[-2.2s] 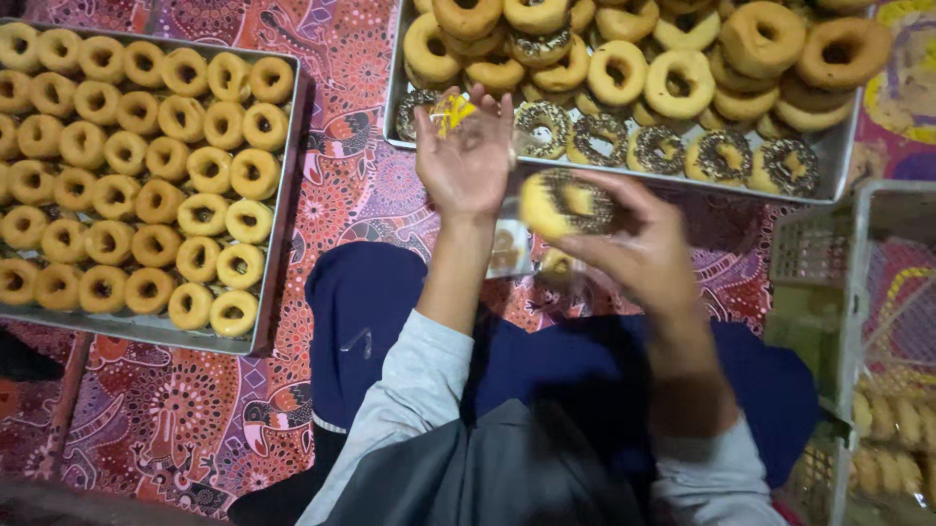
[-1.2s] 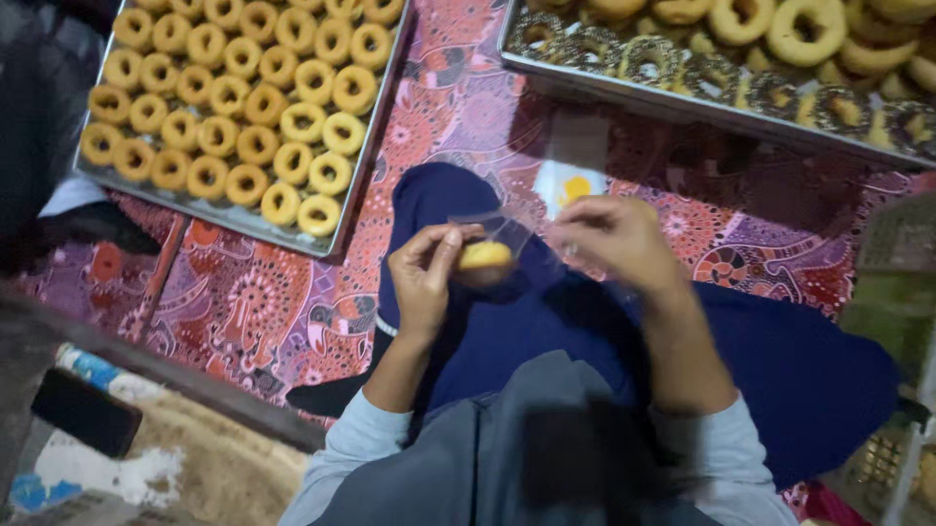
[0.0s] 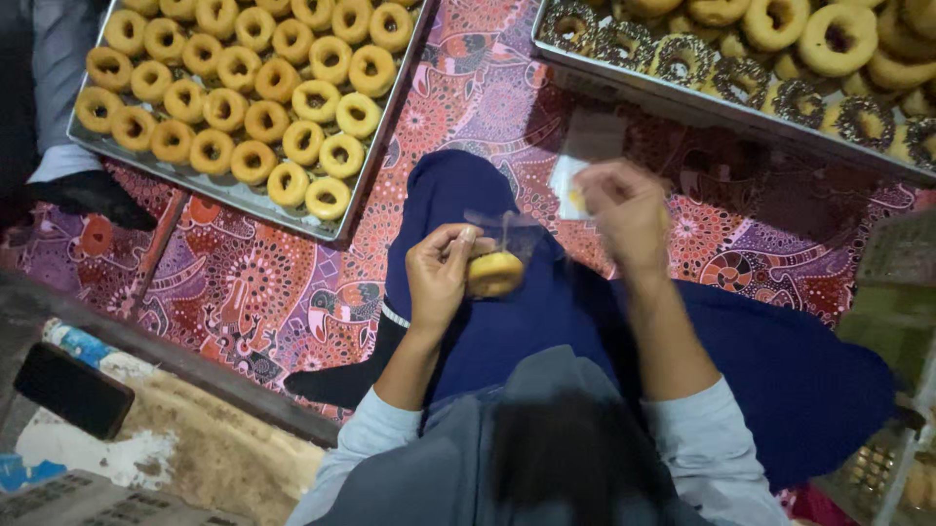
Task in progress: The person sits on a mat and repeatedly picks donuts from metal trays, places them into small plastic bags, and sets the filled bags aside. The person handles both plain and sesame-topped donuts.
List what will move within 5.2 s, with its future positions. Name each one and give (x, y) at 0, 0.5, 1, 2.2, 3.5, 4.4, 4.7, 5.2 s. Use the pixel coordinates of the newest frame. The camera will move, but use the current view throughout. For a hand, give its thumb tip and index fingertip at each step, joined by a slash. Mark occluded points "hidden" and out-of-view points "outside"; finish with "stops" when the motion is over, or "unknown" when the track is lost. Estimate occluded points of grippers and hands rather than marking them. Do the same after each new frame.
chocolate sprinkle donut: (494, 273) (493, 275) (513, 243) (492, 252) (490, 206) (655, 217) stops
clear bag with yellow logo: (497, 257) (496, 257) (516, 239) (492, 249) (492, 207) (650, 219) stops
clear bag with yellow logo: hidden hidden hidden hidden hidden (584, 181) (625, 162) (620, 158)
left hand: (472, 231)/(483, 233) (472, 231)/(481, 225) (491, 236)/(497, 224) (476, 221)/(479, 206) (463, 223)/(464, 235) (572, 158)/(575, 154) (625, 158)/(635, 135) (607, 136)/(608, 118)
right hand: (579, 175)/(579, 165) (582, 166)/(602, 126) (550, 202)/(550, 167) (493, 228)/(488, 201) (541, 209)/(537, 216) (683, 181)/(691, 170) (634, 142)/(648, 138) (701, 175)/(711, 151)

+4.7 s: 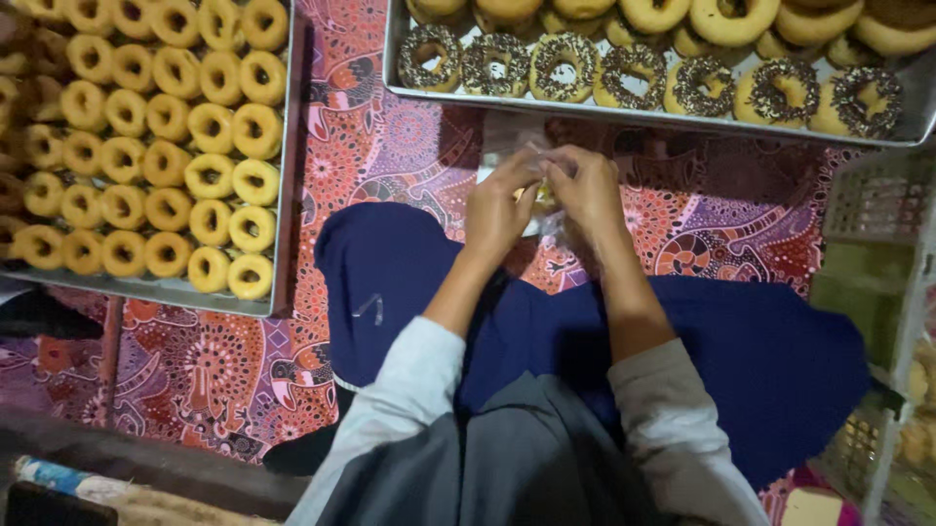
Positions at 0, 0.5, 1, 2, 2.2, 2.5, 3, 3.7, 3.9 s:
chocolate sprinkle donut: hidden hidden hidden (472, 201) (473, 179) (430, 268) (390, 352) (408, 342) (414, 340)
clear bag with yellow logo: (535, 190) (516, 200) (501, 195) (451, 162) (462, 166) (417, 261) (389, 348) (407, 336) (412, 333)
left hand: (532, 188)/(533, 164) (498, 179)/(491, 163) (479, 158)/(458, 140) (394, 156)/(440, 117) (457, 221)/(473, 168) (446, 308)/(438, 283) (377, 321)/(383, 306) (398, 322)/(402, 307) (386, 322)/(391, 308)
right hand: (542, 164)/(557, 155) (597, 211)/(601, 184) (530, 195)/(523, 181) (475, 240)/(500, 175) (492, 230)/(510, 165) (464, 278)/(454, 242) (387, 349)/(373, 330) (415, 317)/(392, 291) (475, 262)/(464, 233)

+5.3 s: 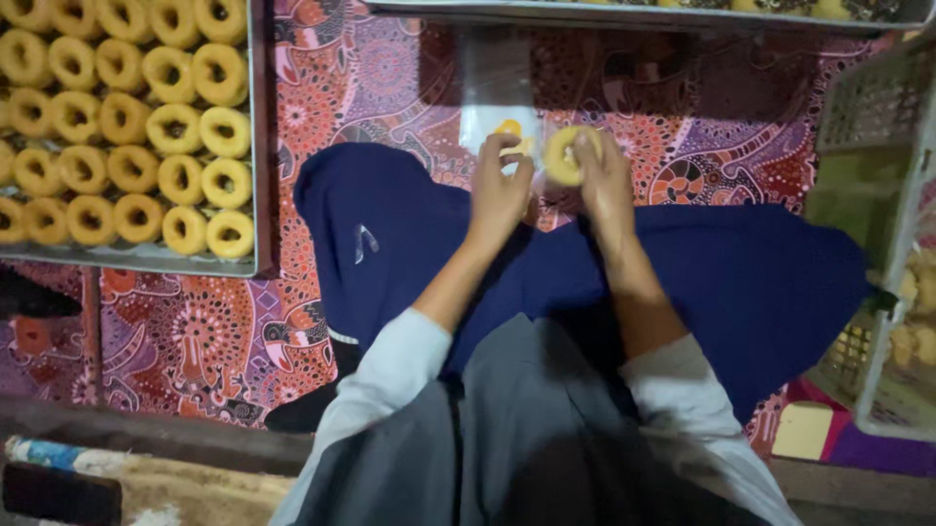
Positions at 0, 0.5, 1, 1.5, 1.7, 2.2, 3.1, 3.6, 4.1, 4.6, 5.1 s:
chocolate sprinkle donut: (570, 155) (609, 150) outside hidden hidden hidden hidden hidden hidden hidden hidden
clear bag with yellow logo: (570, 155) (612, 149) outside hidden hidden hidden hidden hidden hidden hidden hidden
donut in clear bag: hidden (604, 163) outside hidden hidden hidden hidden hidden hidden hidden hidden
chocolate sprinkle donut: (515, 150) (602, 139) outside hidden hidden hidden hidden hidden hidden hidden hidden
clear bag with yellow logo: (515, 150) (602, 139) outside hidden hidden hidden hidden hidden hidden hidden hidden
chocolate sprinkle donut: hidden hidden hidden hidden hidden hidden outside (513, 24) (491, 173) (457, 120) (484, 115)
clear bag with yellow logo: hidden hidden hidden (515, 125) (552, 120) (547, 91) (396, 24) (394, 26) (330, 75) (403, 76) (463, 87)
left hand: (523, 166)/(510, 153) (598, 145)/(599, 129) (568, 106)/(556, 83) (512, 109)/(510, 104) (571, 123)/(566, 103) (537, 87)/(518, 43) (343, 18)/outside (334, 20)/outside (293, 70)/(311, 48) (346, 57)/(360, 19) (487, 123)/(509, 71)
right hand: (570, 145)/(569, 139) (617, 140)/(617, 132) outside outside (746, 106)/(756, 60) (582, 136)/(583, 100) outside (516, 51)/(518, 11) (502, 204)/(504, 135) (478, 164)/(483, 110) (495, 150)/(504, 87)

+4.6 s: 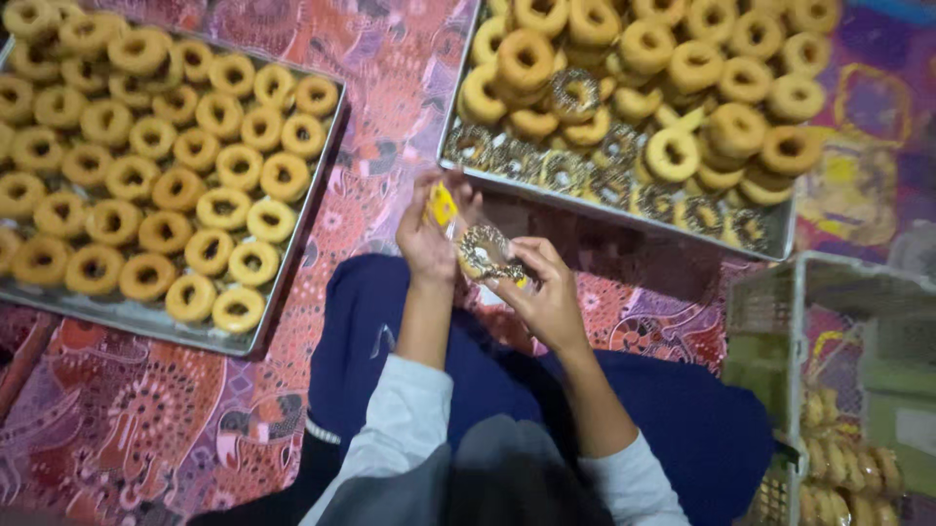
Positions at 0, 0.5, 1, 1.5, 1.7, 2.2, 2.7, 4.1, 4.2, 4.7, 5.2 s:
chocolate sprinkle donut: (487, 254) (519, 264) (425, 372) (406, 390) (405, 381) (403, 361) (404, 355) (571, 306) (567, 318) stops
clear bag with yellow logo: (450, 215) (508, 241) (428, 362) (406, 386) (404, 373) (399, 346) (400, 341) (571, 306) (566, 318) stops
clear bag with yellow logo: hidden hidden hidden hidden hidden hidden hidden hidden (503, 275) (509, 257) (485, 213)
left hand: (412, 192)/(431, 172) (520, 263)/(532, 231) (409, 355)/(418, 351) (390, 350)/(396, 339) (402, 358)/(407, 344) (364, 350)/(343, 331) (368, 329)/(375, 328) (501, 250)/(492, 239) (491, 253)/(490, 252) (494, 241)/(487, 219) (481, 236)/(477, 212)
right hand: (497, 290)/(508, 252) (519, 283)/(538, 243) (449, 365)/(448, 347) (405, 368)/(394, 346) (417, 348)/(401, 318) (421, 357)/(411, 328) (420, 318)/(414, 321) (587, 296)/(591, 292) (582, 301)/(599, 291) (503, 227)/(504, 218) (487, 239)/(483, 209)

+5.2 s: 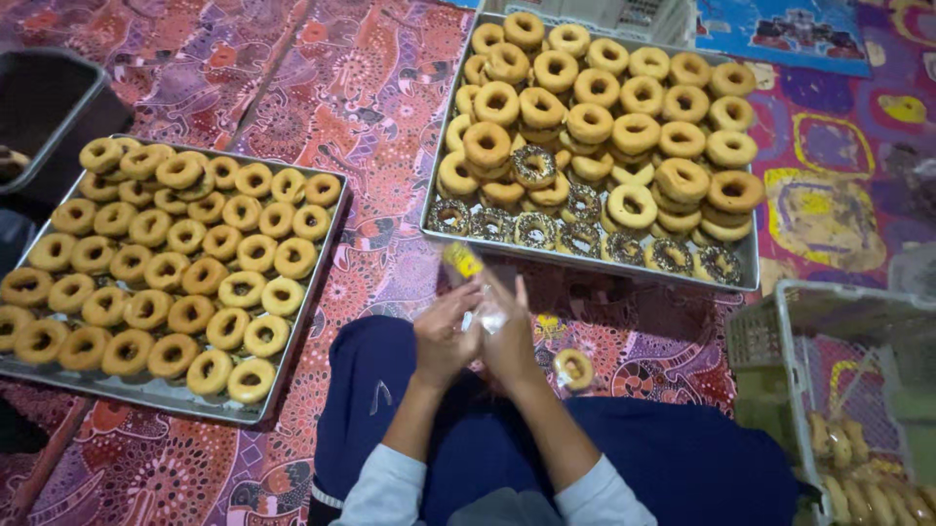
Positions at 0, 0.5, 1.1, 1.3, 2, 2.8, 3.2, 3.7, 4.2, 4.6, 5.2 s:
chocolate sprinkle donut: (532, 165) (547, 177) (467, 301) (467, 289) (399, 393) (388, 414) (383, 422) (396, 451) (410, 462) (404, 443) (392, 396)
clear bag with yellow logo: (471, 278) (444, 269) (442, 275) (468, 281) (408, 372) (416, 359) (396, 423) (401, 444) (412, 451) (409, 425) (391, 393)
left hand: (469, 297)/(461, 276) (397, 256)/(412, 251) (389, 266)/(418, 244) (438, 278)/(472, 255) (386, 368)/(397, 360) (401, 392)/(389, 374) (371, 393)/(366, 374) (364, 411)/(379, 424) (398, 423)/(404, 427) (386, 412)/(395, 417) (360, 399)/(368, 404)
right hand: (476, 301)/(470, 275) (533, 206)/(580, 181) (475, 328)/(493, 293) (465, 316)/(490, 278) (412, 394)/(415, 389) (429, 408)/(428, 373) (422, 403)/(415, 392) (438, 420)/(430, 423) (439, 409)/(443, 375) (476, 371)/(469, 363) (422, 385)/(423, 383)

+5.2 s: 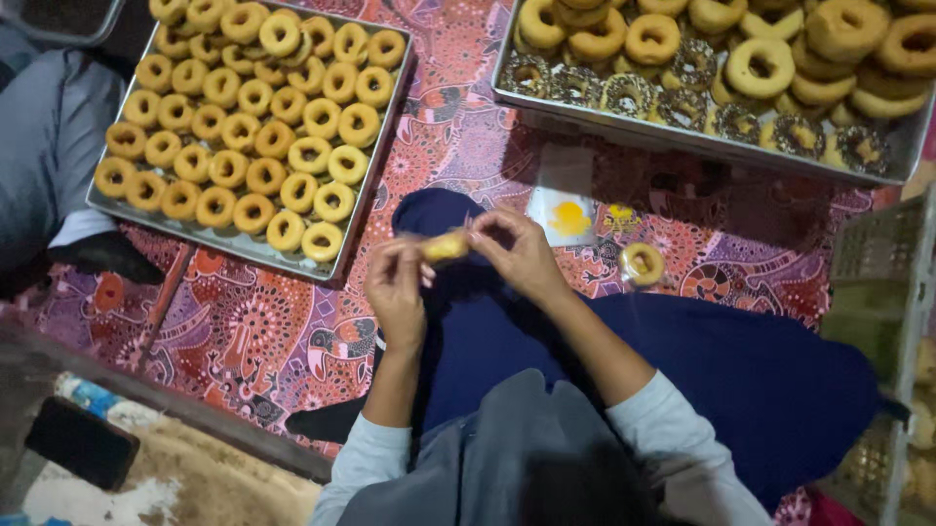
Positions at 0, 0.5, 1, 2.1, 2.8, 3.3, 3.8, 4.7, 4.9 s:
chocolate sprinkle donut: (445, 247) (501, 247) (650, 251) hidden (669, 256) stops
clear bag with yellow logo: (445, 247) (500, 247) (650, 252) hidden (669, 257) stops
chocolate sprinkle donut: (652, 39) (652, 39) (652, 39) (652, 39) (690, 4) (550, 143) (558, 178) (468, 291) (482, 309)
clear bag with yellow logo: hidden hidden (583, 207) (559, 141) (508, 117) (513, 120) (552, 161) (468, 279) (479, 304)
left hand: (412, 248)/(420, 254) (498, 256)/(493, 258) (570, 184)/(573, 177) (537, 120)/(527, 116) (463, 101)/(489, 95) (468, 113)/(496, 92) (490, 128)/(534, 90) (450, 246)/(465, 241) (466, 261)/(471, 251)
right hand: (477, 240)/(478, 239) (535, 252)/(545, 238) (658, 224)/(690, 206) (613, 144)/(612, 152) (665, 18)/outside (543, 177)/(574, 127) (553, 197)/(583, 148) (477, 271)/(480, 265) (476, 271)/(455, 242)

